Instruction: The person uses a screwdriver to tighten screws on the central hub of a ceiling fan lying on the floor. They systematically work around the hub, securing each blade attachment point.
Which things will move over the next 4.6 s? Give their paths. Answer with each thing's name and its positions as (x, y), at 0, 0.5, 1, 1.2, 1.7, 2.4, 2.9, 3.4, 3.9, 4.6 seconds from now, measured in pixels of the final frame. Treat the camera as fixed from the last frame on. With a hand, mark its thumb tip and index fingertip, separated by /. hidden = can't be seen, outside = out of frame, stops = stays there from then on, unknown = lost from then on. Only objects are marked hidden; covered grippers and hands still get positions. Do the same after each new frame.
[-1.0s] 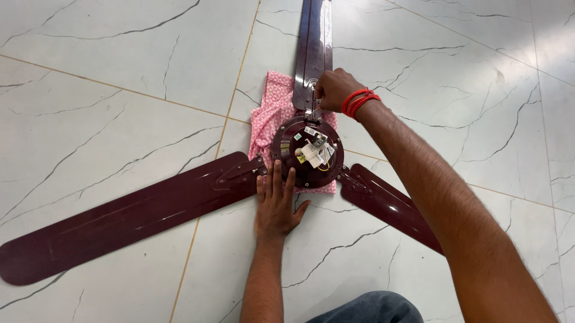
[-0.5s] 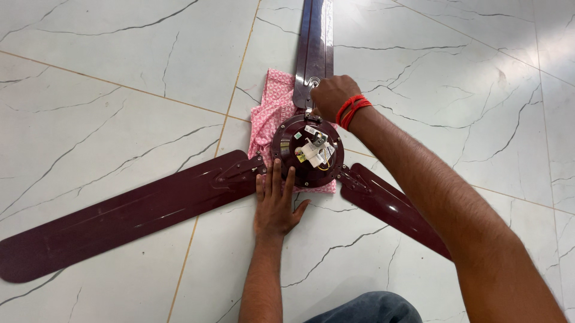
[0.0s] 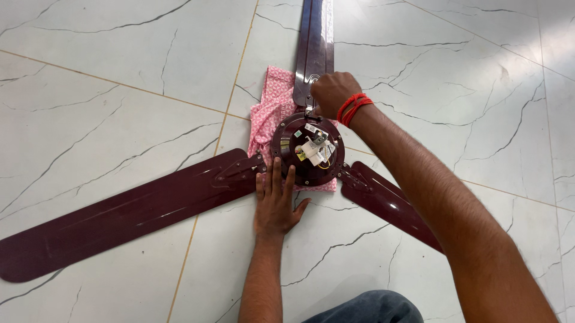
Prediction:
small metal screwdriver: (314, 101) (315, 102) (312, 104) (313, 104) (314, 106) (346, 89) (339, 105) (341, 105) (343, 111) (335, 114)
right hand: (316, 106)/(331, 102) (317, 110)/(331, 103) (317, 97)/(322, 101) (311, 109)/(333, 105) (312, 111)/(333, 109) (341, 95)/(354, 108) (330, 101)/(326, 112) (332, 101)/(330, 111) (345, 110)/(353, 112) (334, 116)/(353, 117)

